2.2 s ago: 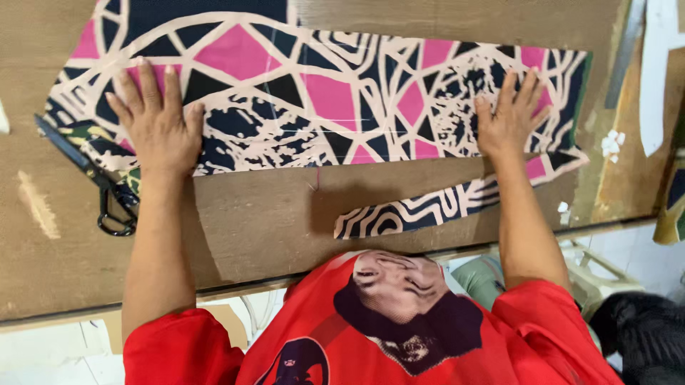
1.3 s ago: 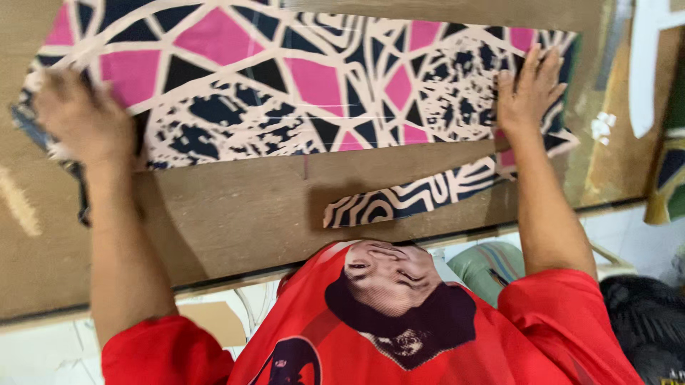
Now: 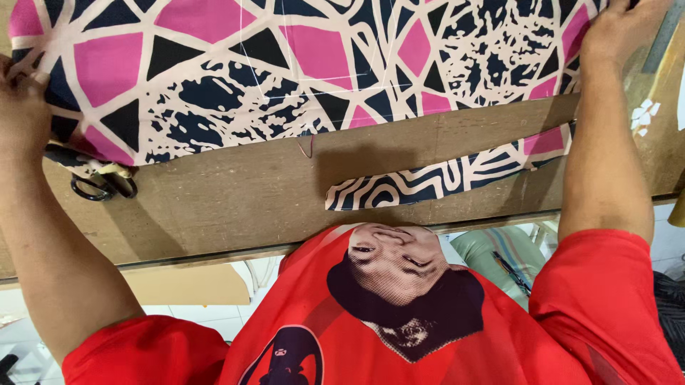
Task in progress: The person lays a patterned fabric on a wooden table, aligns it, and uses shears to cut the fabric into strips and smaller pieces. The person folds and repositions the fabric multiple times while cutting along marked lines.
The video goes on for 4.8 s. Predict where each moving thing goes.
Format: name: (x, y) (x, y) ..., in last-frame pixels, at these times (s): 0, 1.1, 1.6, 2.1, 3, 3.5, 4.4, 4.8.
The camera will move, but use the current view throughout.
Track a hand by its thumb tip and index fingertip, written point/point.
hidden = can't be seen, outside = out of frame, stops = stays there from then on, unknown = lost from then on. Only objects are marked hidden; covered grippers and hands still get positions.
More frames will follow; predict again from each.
large pink and navy patterned fabric panel: (319, 56) (243, 33) stops
narrow patterned fabric strip: (449, 176) (449, 176) (449, 176) (449, 176) (433, 158) (434, 155) (360, 169) (359, 145)
black tailor's shears: (98, 182) (98, 182) (38, 144) outside hidden hidden outside outside
left hand: (35, 70)/(28, 64) (128, 174)/(62, 161) (105, 175)/(33, 173) (76, 173)/(25, 156) (314, 169)/(296, 150) (321, 172)/(311, 172) (243, 160)/(240, 163) (230, 137)/(228, 138)
right hand: outside (519, 38)/(567, 4) (520, 39)/(568, 3) (520, 33)/outside (533, 117)/(543, 106) (516, 135)/(529, 123) (471, 176)/(472, 173) (485, 148)/(486, 133)

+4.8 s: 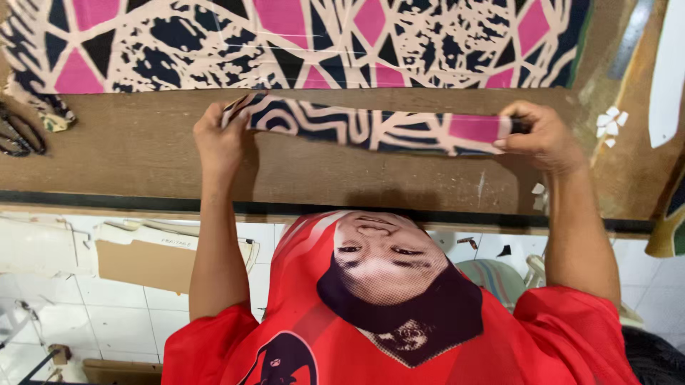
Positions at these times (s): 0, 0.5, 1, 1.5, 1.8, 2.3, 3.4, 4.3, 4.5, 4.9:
narrow patterned fabric strip: (375, 129) (376, 75) (371, 64) (374, 64) (387, 59) (408, 50) (426, 43) (398, 41) (396, 40) (391, 43)
left hand: (245, 112)/(242, 113) (250, 58)/(245, 65) (247, 51)/(241, 56) (251, 58)/(245, 56) (248, 54)/(244, 54) (249, 39)/(244, 44) (247, 34)/(244, 35) (234, 28)/(217, 46) (229, 31)/(218, 49) (230, 37)/(220, 49)
right hand: (500, 144)/(503, 129) (515, 94)/(520, 74) (534, 78)/(549, 62) (537, 70)/(552, 55) (536, 67)/(555, 42) (545, 60)/(566, 37) (563, 59)/(582, 39) stops

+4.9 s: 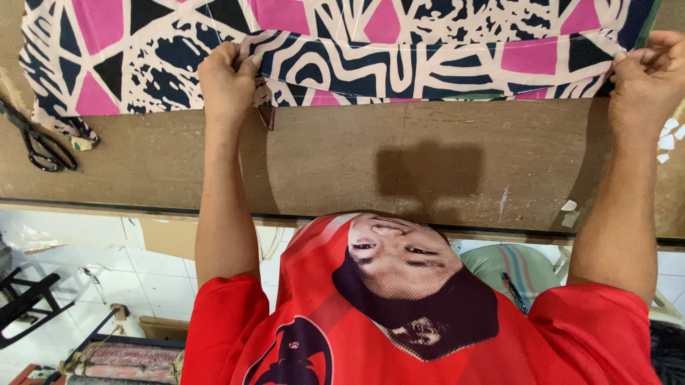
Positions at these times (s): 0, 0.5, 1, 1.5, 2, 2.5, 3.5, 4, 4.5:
narrow patterned fabric strip: (423, 71) (431, 76) (437, 72) (417, 78) (411, 88) (418, 40) stops
left hand: (256, 55)/(247, 68) (258, 64)/(247, 64) (257, 60)/(249, 65) (255, 64)/(245, 66) (249, 74)/(236, 73) (253, 149)/(230, 130) (282, 166)/(275, 147) (204, 192)/(205, 184) (96, 153)/(88, 146)
right hand: (623, 67)/(644, 44) (637, 71)/(645, 53) (627, 62)/(659, 44) (594, 81)/(640, 49) (498, 83)/(569, 46) (508, 88)/(568, 54) (459, 123)/(489, 95) (331, 134)/(334, 128) (111, 144)/(88, 123)

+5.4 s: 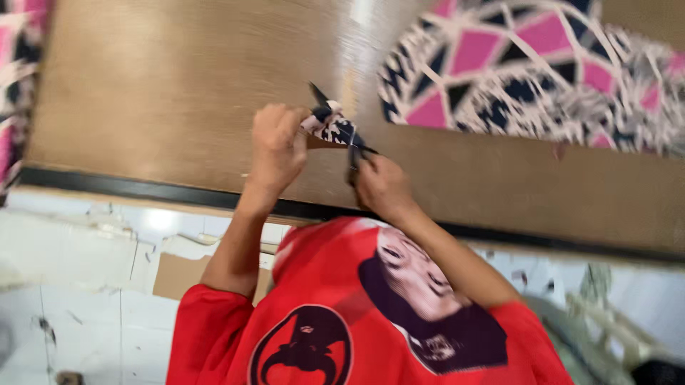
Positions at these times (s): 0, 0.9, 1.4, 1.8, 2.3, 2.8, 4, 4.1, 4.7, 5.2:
black tailor's shears: (353, 144) (372, 212) (449, 265) (537, 293) (664, 344) (682, 304) outside outside outside outside
small crumpled fabric scrap: (330, 125) (230, 186) (210, 175) hidden hidden hidden hidden hidden hidden hidden
left hand: (299, 127)/(305, 114) (280, 156)/(289, 144) (372, 199)/(380, 197) (364, 160)/(362, 141) (340, 139)/(339, 128) (553, 216)/(564, 201) (646, 221)/(653, 211) (648, 223)/(654, 212) (656, 226)/(663, 212) (660, 228)/(667, 213)
right hand: (359, 176)/(359, 163) (364, 224)/(364, 226) (415, 272)/(405, 269) (492, 299)/(476, 294) (615, 347)/(583, 330) (617, 295)/(610, 298) (645, 269)/(634, 272) (650, 268)/(639, 272) (676, 261)/(666, 264) outside

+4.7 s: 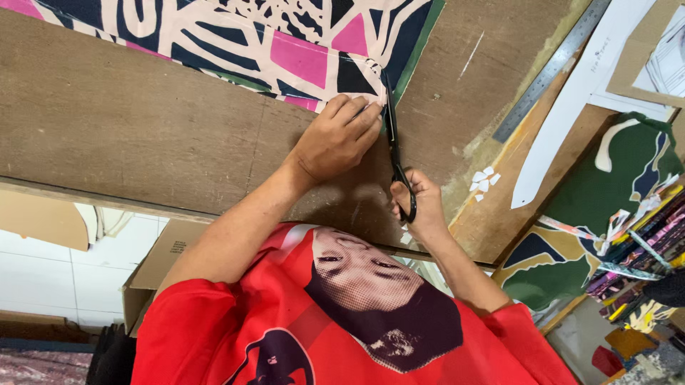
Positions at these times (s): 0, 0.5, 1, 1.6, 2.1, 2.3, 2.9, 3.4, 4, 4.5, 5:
black tailor's shears: (396, 155) (412, 150) (422, 142) (450, 137) (455, 113) (450, 109) (429, 111) (394, 108) (368, 99) (340, 95) (312, 91)
left hand: (370, 137)/(377, 118) (370, 139)/(377, 119) (370, 135)/(377, 117) (367, 131)/(372, 113) (368, 129)/(373, 114) (369, 130)/(372, 115) (366, 130)/(372, 115) (359, 137)/(363, 119) (366, 134)/(366, 123) (367, 139)/(362, 131) (367, 142)/(366, 137)
right hand: (396, 185)/(398, 191) (415, 179)/(417, 183) (431, 174)/(434, 176) (469, 173)/(474, 169) (481, 148)/(490, 125) (476, 142)/(493, 122) (451, 141)/(471, 128) (421, 141)/(439, 125) (388, 130)/(401, 117) (362, 122)/(385, 111) (332, 120)/(355, 114)

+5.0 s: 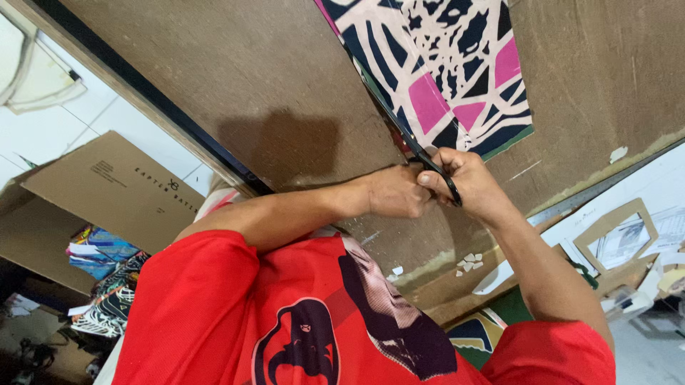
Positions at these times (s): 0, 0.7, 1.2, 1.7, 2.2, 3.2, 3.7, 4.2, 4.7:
black tailor's shears: (412, 144) (412, 118) (414, 126) (416, 118) (412, 100) (393, 58) (392, 37) (392, 23) outside
thin patterned fabric trimming: (402, 148) (408, 218) (420, 221) (430, 212) (427, 211) (432, 207) stops
left hand: (417, 201)/(417, 196) (356, 92)/(358, 80) (371, 50)/(371, 62) (375, 44)/(379, 58) (383, 47)/(382, 64) (384, 65)/(389, 74) (393, 71)/(395, 84) (394, 77)/(393, 89) (392, 84)/(393, 99)
right hand: (421, 179)/(434, 181) (413, 143)/(421, 153) (416, 156)/(425, 159) (413, 151)/(426, 151) (409, 139)/(423, 141) (399, 98)/(405, 111) (395, 79)/(397, 92) (393, 65)/(400, 82) (389, 43)/(393, 63)

